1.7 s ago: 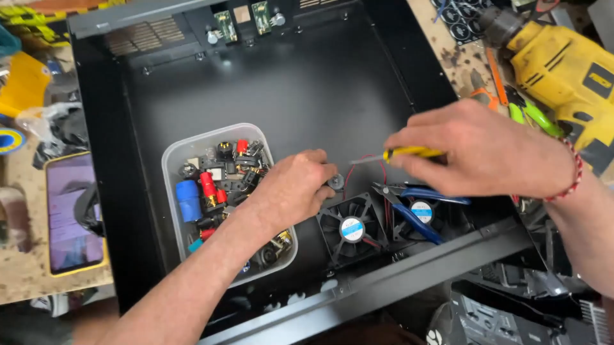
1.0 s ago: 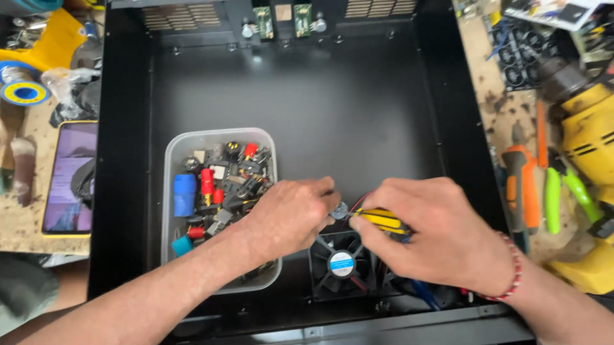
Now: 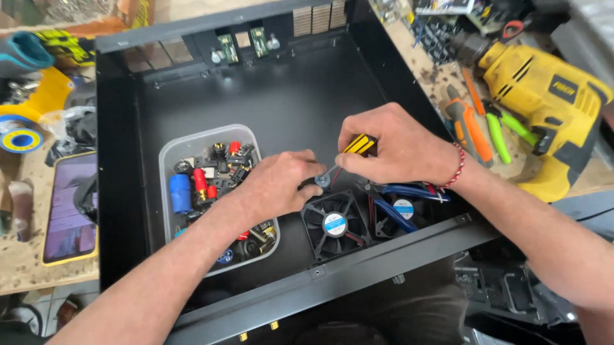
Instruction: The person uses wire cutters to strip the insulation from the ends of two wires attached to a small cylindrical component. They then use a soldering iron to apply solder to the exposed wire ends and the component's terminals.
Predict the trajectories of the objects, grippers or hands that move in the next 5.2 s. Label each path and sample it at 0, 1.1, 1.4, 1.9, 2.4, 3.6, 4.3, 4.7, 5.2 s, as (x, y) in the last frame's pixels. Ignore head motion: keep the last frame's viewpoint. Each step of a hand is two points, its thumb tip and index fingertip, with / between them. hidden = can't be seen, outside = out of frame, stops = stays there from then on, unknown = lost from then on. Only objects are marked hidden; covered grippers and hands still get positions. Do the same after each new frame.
yellow and black screwdriver: (350, 150) (350, 151) (350, 151) (334, 157) (326, 158) (335, 151) (332, 151) stops
orange-handled wire cutters: (463, 122) (463, 122) (463, 122) (463, 122) hidden (476, 94) (383, 139) (369, 142) (368, 115)
left hand: (319, 190)/(320, 177) (319, 191)/(322, 180) (318, 190)/(321, 180) (335, 170)/(332, 178) (337, 165)/(337, 156) (344, 163)/(341, 157) (340, 161)/(336, 161) (340, 161)/(323, 170) (339, 160)/(338, 160)
right hand: (348, 157)/(341, 160) (349, 156)/(340, 159) (347, 156)/(340, 160) (331, 157)/(338, 143) (418, 79)/(423, 43) (490, 119)/(464, 88) (414, 135)/(354, 129) (365, 170)/(360, 114) (366, 147)/(373, 76)

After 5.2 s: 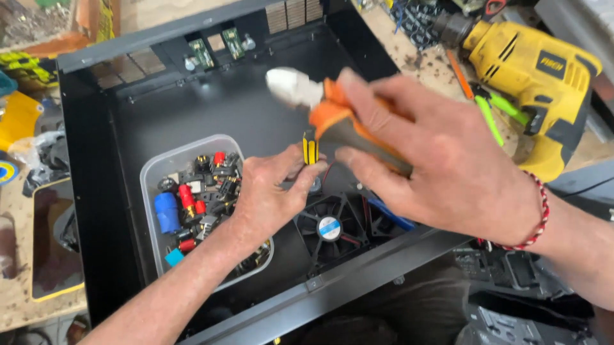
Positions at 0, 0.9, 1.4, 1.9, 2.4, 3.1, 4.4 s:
yellow and black screwdriver: (311, 154) (290, 146) (277, 154) (303, 163) (307, 160) (311, 161) (313, 166)
orange-handled wire cutters: (343, 117) (349, 123) (350, 159) (351, 146) (351, 149) (350, 151) (354, 132)
left hand: (322, 164)/(321, 163) (303, 151)/(305, 149) (289, 159)/(281, 138) (296, 184)/(314, 128) (307, 165)/(325, 128) (290, 190)/(329, 132) (292, 192)/(331, 144)
right hand: (344, 152)/(341, 79) (347, 148)/(350, 89) (355, 179)/(346, 141) (354, 164)/(354, 129) (353, 168)/(351, 125) (354, 171)/(351, 128) (355, 176)/(338, 111)

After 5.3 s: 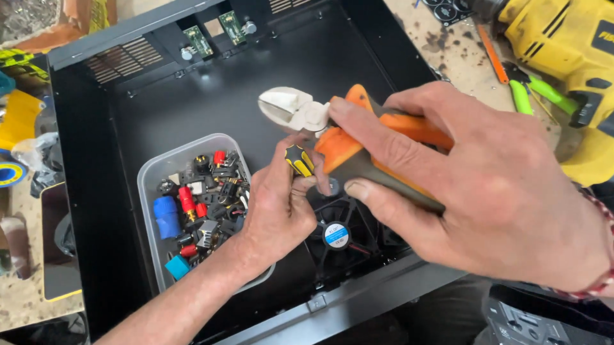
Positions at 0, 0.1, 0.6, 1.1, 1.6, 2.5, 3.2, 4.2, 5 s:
yellow and black screwdriver: (302, 164) (304, 165) (327, 164) (329, 165) (299, 145) (309, 155) (325, 168) (316, 163) (310, 170)
orange-handled wire cutters: (357, 136) (357, 138) (354, 133) (364, 128) (364, 124) (360, 128) (360, 130) (362, 127) (343, 159)
left hand: (293, 181)/(312, 142) (301, 175)/(316, 140) (343, 174)/(341, 149) (341, 172)/(340, 150) (310, 150)/(310, 118) (317, 160)/(325, 132) (317, 180)/(339, 139) (316, 172)/(334, 141) (309, 176)/(327, 181)
right hand: (356, 184)/(340, 113) (358, 179)/(338, 116) (352, 166)/(338, 109) (353, 160)/(346, 102) (355, 159)/(349, 102) (357, 157)/(350, 105) (359, 157)/(350, 105) (361, 158)/(353, 106) (345, 199)/(325, 140)

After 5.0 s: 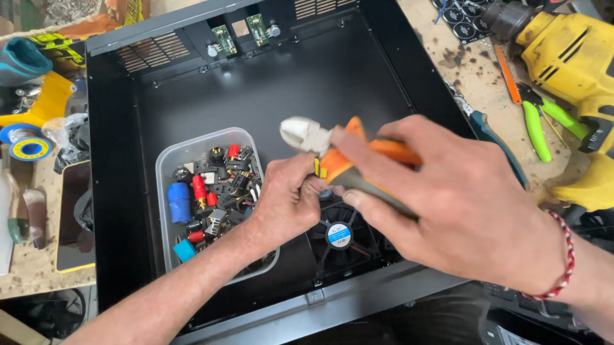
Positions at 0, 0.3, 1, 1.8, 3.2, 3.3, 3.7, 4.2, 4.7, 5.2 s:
yellow and black screwdriver: (319, 170) (315, 175) (317, 173) (321, 172) (280, 138) (279, 137) (304, 148) (279, 136) (300, 143) (294, 138)
orange-handled wire cutters: (353, 158) (339, 156) (335, 152) (357, 140) (368, 153) (367, 158) (369, 172) (369, 180) (366, 171) (367, 153)
left hand: (317, 175)/(334, 181) (308, 182)/(306, 191) (310, 179)/(325, 175) (302, 186)/(335, 173) (287, 149)/(296, 127) (287, 145)/(290, 131) (301, 163)/(295, 149) (282, 126)/(295, 126) (308, 151)/(300, 122) (305, 143)/(311, 124)
right hand: (351, 196)/(337, 139) (341, 198)/(326, 141) (334, 183)/(316, 132) (353, 184)/(345, 115) (367, 175)/(353, 132) (369, 183)/(356, 143) (379, 197)/(357, 155) (384, 205)/(354, 167) (378, 195)/(359, 154) (372, 173)/(369, 137)

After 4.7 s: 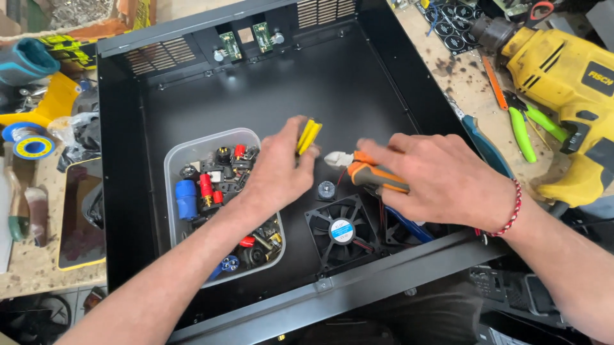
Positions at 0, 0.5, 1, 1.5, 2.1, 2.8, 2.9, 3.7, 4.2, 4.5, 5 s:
yellow and black screwdriver: (306, 142) (302, 136) (339, 152) (383, 105) (373, 140) (371, 163) (371, 173) (362, 188) (358, 187) (357, 187) (349, 184)
orange-handled wire cutters: (370, 168) (370, 151) (373, 156) stops
small grey cylindrical component: (326, 190) (326, 190) (326, 190) (326, 190) (315, 174) (322, 186) (324, 184) (328, 187) stops
left hand: (315, 149)/(306, 122) (312, 141)/(318, 123) (355, 163)/(357, 143) (307, 211)/(338, 162) (322, 185)/(313, 168) (324, 198)/(321, 181) (335, 196)/(313, 186) (319, 193)/(319, 186) stops
right hand: (382, 190)/(364, 151) (375, 171)/(372, 137) (367, 131)/(351, 80) (400, 96)/(391, 67) (362, 145)/(375, 135) (377, 163)/(381, 174) (375, 182)/(377, 174) (370, 192)/(390, 200) (362, 192)/(382, 195) (363, 190)/(383, 196) (374, 187)/(380, 194)

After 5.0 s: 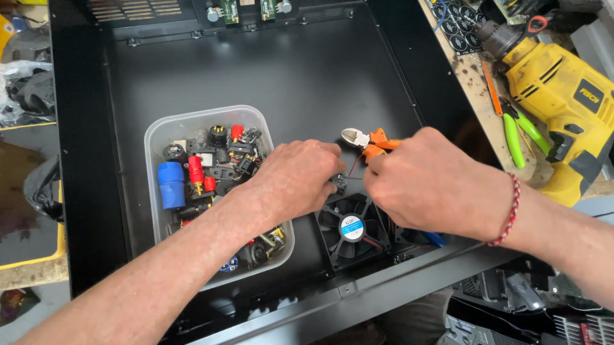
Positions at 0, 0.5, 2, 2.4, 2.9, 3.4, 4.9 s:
yellow and black screwdriver: (363, 178) hidden (361, 147) (367, 150) stops
orange-handled wire cutters: (379, 146) (379, 146) (377, 151) (403, 109) (444, 159) (454, 166) (430, 151)
small grey cylindrical component: (338, 182) hidden (362, 184) stops
left hand: (326, 184)/(325, 179) (312, 178)/(318, 179) (362, 163)/(374, 151) (371, 166)/(380, 156) (370, 163)/(375, 155) (370, 166)/(380, 154) (366, 166)/(371, 163)
right hand: (391, 183)/(396, 191) (371, 182)/(374, 188) (386, 166)/(379, 141) (407, 130)/(396, 87) (453, 199)/(426, 124) (448, 204)/(466, 122) (430, 180)/(433, 110)

